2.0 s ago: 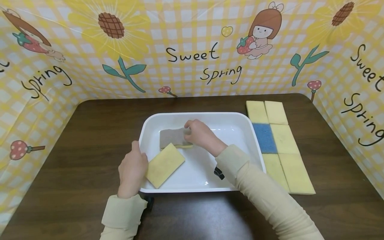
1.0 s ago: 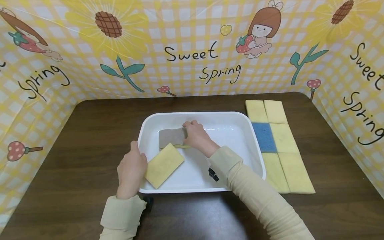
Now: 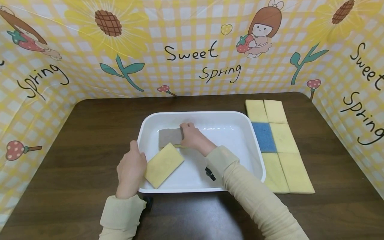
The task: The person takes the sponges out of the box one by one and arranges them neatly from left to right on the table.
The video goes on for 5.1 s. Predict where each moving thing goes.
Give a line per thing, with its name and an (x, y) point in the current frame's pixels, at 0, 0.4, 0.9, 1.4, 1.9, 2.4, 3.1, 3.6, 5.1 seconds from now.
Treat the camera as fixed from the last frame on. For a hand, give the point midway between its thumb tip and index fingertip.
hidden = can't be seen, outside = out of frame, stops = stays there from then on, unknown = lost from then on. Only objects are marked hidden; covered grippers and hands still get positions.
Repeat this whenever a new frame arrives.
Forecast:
gray and yellow wavy sponge: (174, 137) (173, 138) (173, 138) (174, 138) (175, 139) (175, 140) (176, 140) (178, 131) (214, 99)
right hand: (175, 134) (176, 134) (177, 135) (178, 135) (180, 133) (180, 136) (180, 136) (184, 129) (220, 105)

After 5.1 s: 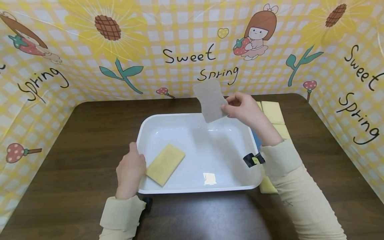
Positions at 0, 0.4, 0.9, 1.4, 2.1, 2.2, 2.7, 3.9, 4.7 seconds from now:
gray and yellow wavy sponge: (211, 101) (225, 97) (244, 95) (262, 99) (279, 107) (281, 109) (294, 118) (307, 133) (305, 137)
right hand: (217, 106) (230, 103) (249, 101) (265, 106) (282, 115) (284, 116) (296, 124) (309, 138) (309, 142)

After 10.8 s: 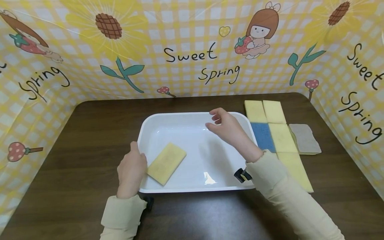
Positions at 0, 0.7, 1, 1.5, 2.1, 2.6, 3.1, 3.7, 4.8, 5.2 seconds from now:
yellow rectangular sponge: (166, 163) (166, 163) (166, 163) (166, 163) (166, 164) (166, 164) (166, 163) (166, 161) (178, 140) (182, 136)
right hand: (202, 119) (187, 131) (182, 140) (175, 151) (174, 158) (176, 159) (177, 156) (174, 153) (181, 133) (184, 127)

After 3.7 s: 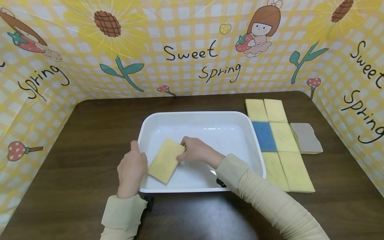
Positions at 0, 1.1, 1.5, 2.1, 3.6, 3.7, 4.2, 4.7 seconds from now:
yellow rectangular sponge: (166, 161) (178, 140) (182, 135) (193, 129) (228, 124) (231, 124) (252, 128) (274, 132)
right hand: (174, 153) (181, 132) (184, 127) (196, 119) (232, 114) (235, 114) (257, 117) (277, 120)

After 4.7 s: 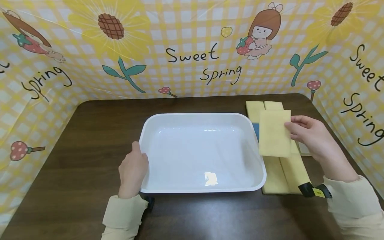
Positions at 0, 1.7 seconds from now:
yellow rectangular sponge: (275, 133) (320, 167)
right hand: (278, 121) (320, 154)

